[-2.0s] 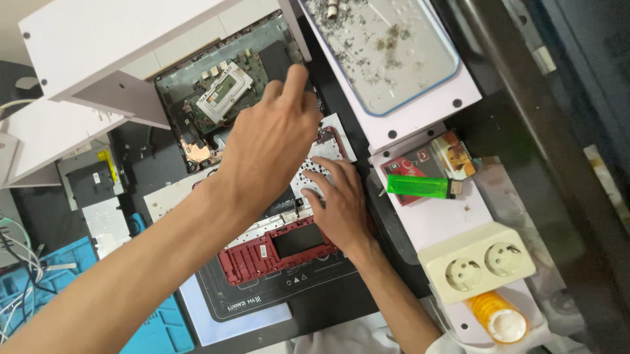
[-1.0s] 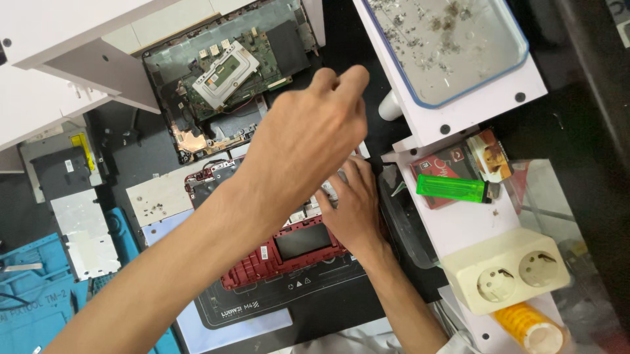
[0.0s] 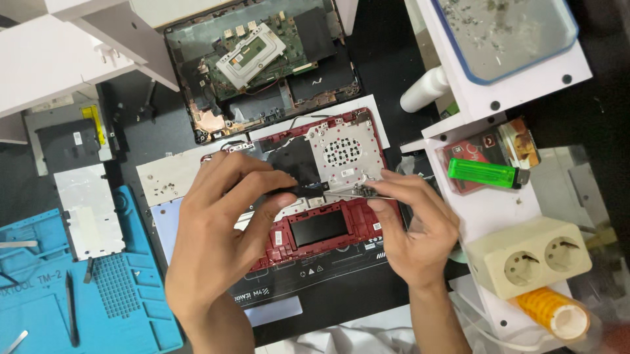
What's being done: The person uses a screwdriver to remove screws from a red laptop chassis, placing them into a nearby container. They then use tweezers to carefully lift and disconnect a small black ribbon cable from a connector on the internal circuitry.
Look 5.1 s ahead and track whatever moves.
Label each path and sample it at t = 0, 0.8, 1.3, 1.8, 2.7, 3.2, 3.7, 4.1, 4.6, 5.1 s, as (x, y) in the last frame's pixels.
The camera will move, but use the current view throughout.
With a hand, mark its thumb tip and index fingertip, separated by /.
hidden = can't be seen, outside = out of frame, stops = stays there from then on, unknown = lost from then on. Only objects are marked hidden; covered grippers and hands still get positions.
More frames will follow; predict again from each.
black-handled precision screwdriver: (313, 191) (266, 193) (250, 165) (247, 148) (251, 160) (245, 161) (249, 158) (245, 156) (247, 162) (251, 171)
left hand: (290, 200)/(285, 181) (231, 207)/(217, 188) (221, 178)/(203, 160) (217, 165)/(196, 149) (223, 176)/(203, 158) (220, 174)/(201, 158) (218, 163)/(204, 157) (216, 160)/(201, 160) (220, 173)/(198, 165) (219, 175)/(205, 177)
right hand: (372, 196)/(378, 183) (350, 190)/(360, 171) (334, 172)/(342, 143) (321, 145)/(326, 125) (325, 151)/(323, 139) (313, 158)/(312, 133) (314, 148)/(312, 122) (309, 152)/(308, 124) (312, 152)/(312, 128) (314, 158)/(309, 129)

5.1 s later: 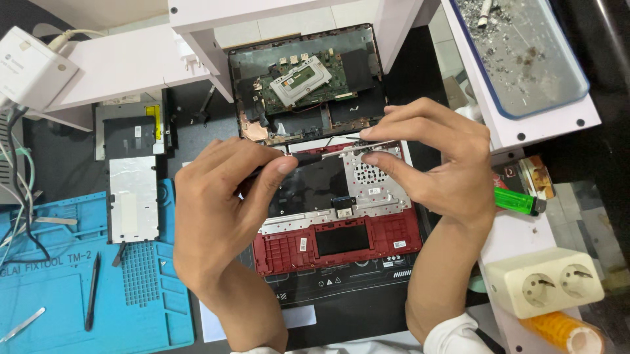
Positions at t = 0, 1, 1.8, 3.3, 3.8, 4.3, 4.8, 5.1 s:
black-handled precision screwdriver: (316, 157) (315, 174) (312, 166) (278, 164) (260, 158) (272, 165) (248, 192) (182, 253)
left hand: (291, 157)/(278, 158) (288, 170)/(272, 187) (282, 163)/(270, 175) (250, 168)/(238, 165) (241, 163)/(226, 161) (249, 169)/(241, 167) (228, 205)/(221, 203) (173, 266)/(168, 265)
right hand: (365, 155)/(371, 127) (370, 177)/(388, 150) (408, 139)/(413, 132) (393, 130)/(399, 118) (391, 123)/(401, 119) (333, 149)/(339, 137) (339, 161)/(338, 137) (440, 135)/(450, 125)

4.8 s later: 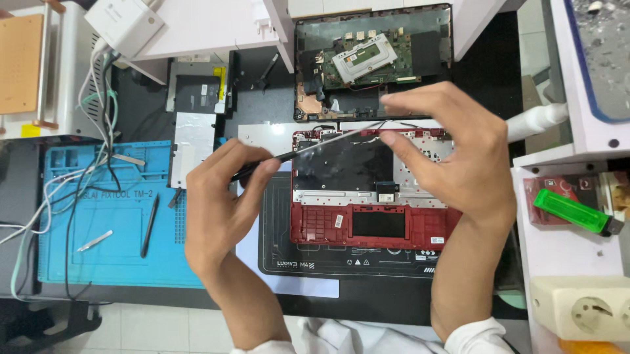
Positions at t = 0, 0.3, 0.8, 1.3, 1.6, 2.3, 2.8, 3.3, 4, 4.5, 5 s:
black-handled precision screwdriver: (291, 155) (220, 205) (263, 212) (342, 194) (342, 191) (339, 191) (340, 176) (368, 154) (382, 150) (420, 129) (449, 122)
left hand: (272, 164)/(264, 161) (211, 215)/(207, 213) (250, 221)/(248, 216) (325, 200)/(322, 195) (326, 195)/(324, 191) (324, 193)/(321, 191) (321, 186)/(322, 174) (368, 158)/(370, 148) (396, 159)/(392, 153) (407, 133)/(402, 126) (432, 115)/(440, 110)
right hand: (392, 136)/(397, 108) (513, 124)/(529, 113) (433, 182)/(440, 157) (401, 181)/(394, 172) (399, 180)/(395, 173) (403, 177)/(400, 170) (402, 175)/(399, 171) (417, 163)/(408, 160) (421, 161)/(412, 158) (426, 161)/(445, 134) (432, 169)/(428, 168)

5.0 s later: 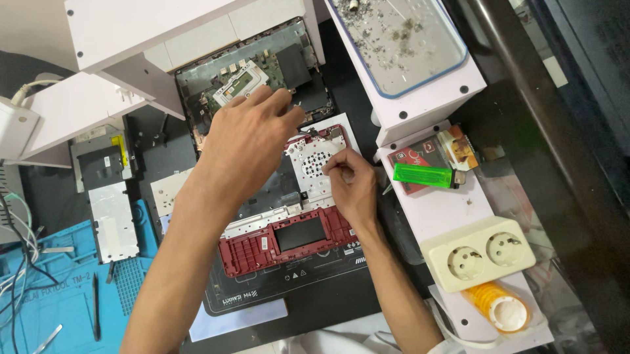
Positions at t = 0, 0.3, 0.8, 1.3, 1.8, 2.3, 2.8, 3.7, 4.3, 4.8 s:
black-handled precision screwdriver: (300, 131) (307, 132) hidden hidden hidden (307, 120) (253, 173) (248, 181) (195, 172) (191, 166)
left hand: (282, 130)/(288, 123) (287, 135)/(301, 122) (298, 130)/(296, 128) (314, 125)/(306, 119) (319, 118)/(314, 116) (284, 121)/(288, 108) (235, 170)/(234, 169) (229, 178)/(229, 180) (183, 185)/(166, 176) (172, 174)/(161, 170)
right hand: (336, 169)/(330, 169) (338, 170)/(331, 168) (343, 165)/(333, 168) (344, 165)/(332, 168) (343, 166)/(331, 167) (336, 165)/(336, 158) (321, 166)/(318, 158) (290, 173)/(285, 160) (252, 158)/(242, 141) (252, 149)/(239, 132)

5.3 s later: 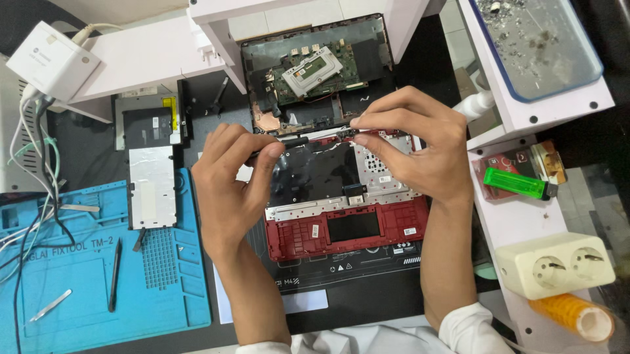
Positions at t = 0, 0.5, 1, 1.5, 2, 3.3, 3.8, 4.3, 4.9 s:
black-handled precision screwdriver: (304, 141) (303, 144) (306, 148) (307, 149) (307, 148) (309, 148) (312, 150) (314, 149) (293, 144)
left hand: (280, 142)/(272, 144) (280, 145)/(271, 148) (280, 147)/(276, 161) (279, 147)/(276, 161) (278, 147)/(273, 153) (285, 152)/(276, 149) (289, 151)/(278, 148) (291, 153)/(281, 149) (271, 149)/(263, 146)
right hand: (356, 135)/(359, 123) (356, 140)/(363, 131) (359, 143)/(365, 129) (358, 146)/(362, 131) (360, 144)/(359, 131) (363, 145)/(366, 137) (358, 140)/(361, 135) (357, 136)/(361, 131) (386, 110)/(387, 110)

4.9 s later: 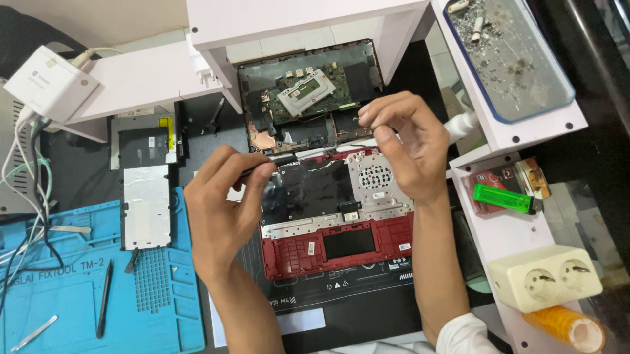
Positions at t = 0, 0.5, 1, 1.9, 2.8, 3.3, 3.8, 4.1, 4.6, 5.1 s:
black-handled precision screwdriver: (292, 157) (282, 156) (281, 164) (382, 131) hidden hidden hidden hidden (389, 114) (335, 156)
left hand: (271, 162)/(263, 158) (257, 159)/(249, 156) (258, 170)/(247, 161) (372, 132)/(371, 128) (390, 132)/(398, 115) (389, 139)/(402, 123) (405, 137)/(405, 131) (402, 133)/(401, 128) (381, 127)/(375, 124) (310, 163)/(304, 154)
right hand: (379, 126)/(380, 126) (384, 121)/(384, 115) (373, 134)/(370, 125) (395, 150)/(392, 128) (396, 147)/(395, 128) (397, 147)/(394, 128) (387, 142)/(393, 129) (386, 141)/(392, 130) (390, 147)/(392, 126) (384, 149)/(390, 143)

